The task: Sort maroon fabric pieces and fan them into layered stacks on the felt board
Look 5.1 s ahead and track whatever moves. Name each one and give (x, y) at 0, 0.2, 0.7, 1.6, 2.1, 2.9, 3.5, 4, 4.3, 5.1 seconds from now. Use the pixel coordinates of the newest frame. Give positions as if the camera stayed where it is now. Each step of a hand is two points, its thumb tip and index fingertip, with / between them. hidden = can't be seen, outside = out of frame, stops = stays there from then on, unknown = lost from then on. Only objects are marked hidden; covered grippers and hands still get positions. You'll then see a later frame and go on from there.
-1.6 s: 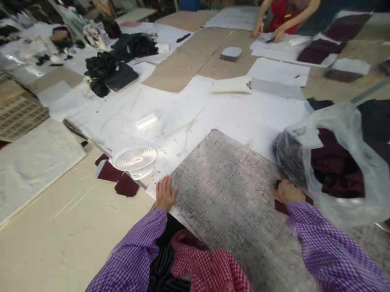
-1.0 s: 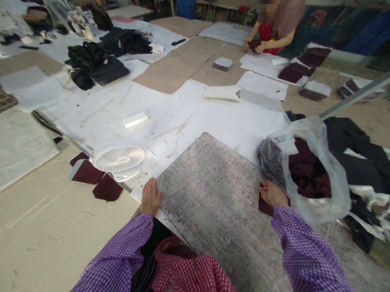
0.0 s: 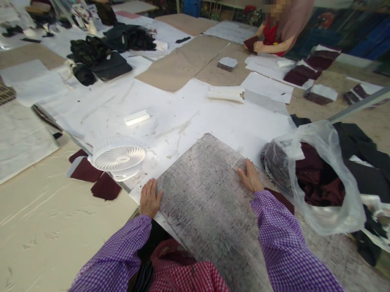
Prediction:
maroon fabric piece: (279, 201) (279, 201) (275, 204) (280, 210) (278, 209) (278, 209) (277, 211) (278, 209) (277, 209) (270, 214)
right hand: (240, 169)/(247, 161) (249, 174)/(251, 164) (272, 202)/(271, 198) (264, 217)/(264, 216) (263, 217)/(261, 215) (265, 217)/(266, 219) (259, 218)/(264, 215) (254, 210)/(258, 207) (264, 211)/(267, 212) (277, 217)/(278, 221)

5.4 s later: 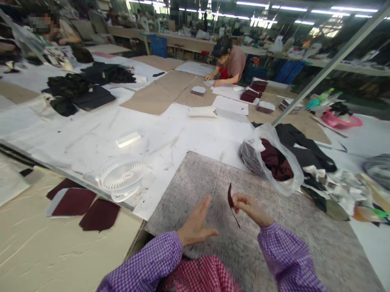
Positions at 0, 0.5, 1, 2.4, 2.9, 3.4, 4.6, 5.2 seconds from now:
maroon fabric piece: (232, 203) (200, 198) (191, 204) (186, 161) (189, 163) (191, 166) stops
left hand: (217, 231)/(210, 198) (191, 201)/(194, 194) (182, 199)/(188, 191) (172, 172)/(174, 164) (173, 172)/(177, 164) (173, 173)/(178, 164) (176, 171)/(178, 162) unknown
right hand: (234, 204)/(235, 206) (220, 193)/(223, 185) (209, 191)/(204, 192) (192, 157)/(193, 154) (194, 158)/(194, 156) (196, 160)/(194, 159) stops

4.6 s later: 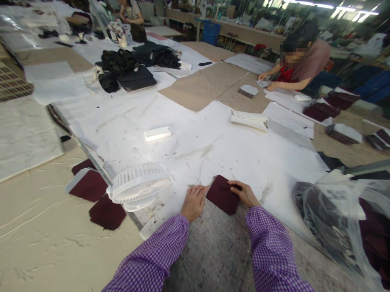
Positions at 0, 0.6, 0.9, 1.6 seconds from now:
right hand: (231, 188)/(227, 183) (232, 189)/(227, 184) (232, 188)/(227, 183) (212, 188)/(216, 176)

